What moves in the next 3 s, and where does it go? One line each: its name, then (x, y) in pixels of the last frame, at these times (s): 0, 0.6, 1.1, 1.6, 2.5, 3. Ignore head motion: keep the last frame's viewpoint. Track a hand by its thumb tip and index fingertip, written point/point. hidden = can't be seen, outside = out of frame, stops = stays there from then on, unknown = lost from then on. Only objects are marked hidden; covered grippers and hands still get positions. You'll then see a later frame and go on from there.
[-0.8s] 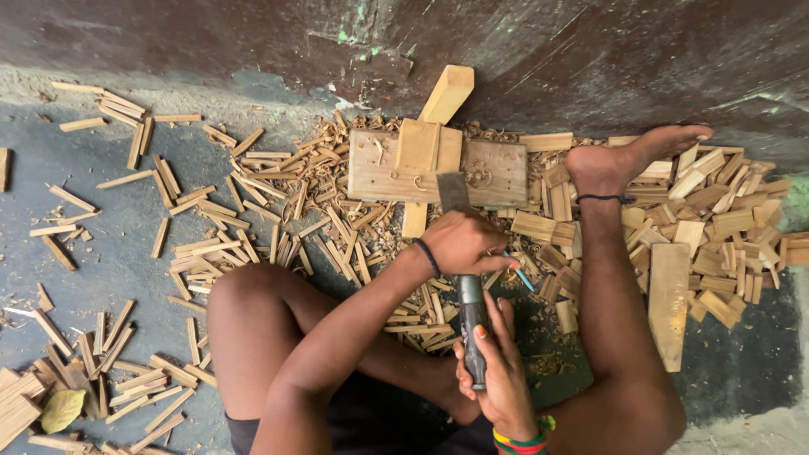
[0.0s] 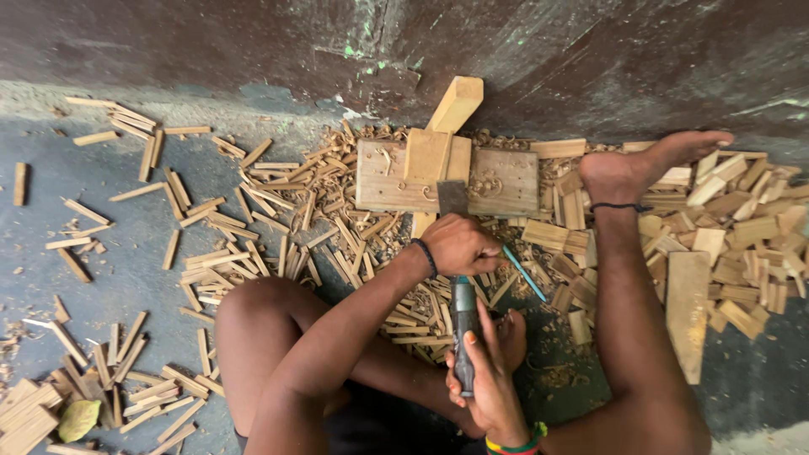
wide chisel with teal and black handle: (461, 288) (468, 225) (471, 258) (455, 277) (456, 245) (534, 261)
left hand: (501, 261)/(475, 255) (498, 214)/(496, 213) (526, 243)/(504, 229) (507, 257)/(481, 255) (491, 224)/(476, 224) (440, 206)/(429, 195)
right hand: (470, 336)/(477, 301) (469, 284)/(480, 256) (479, 302)/(484, 268) (462, 323)/(471, 291) (479, 284)/(469, 260) (536, 304)/(542, 272)

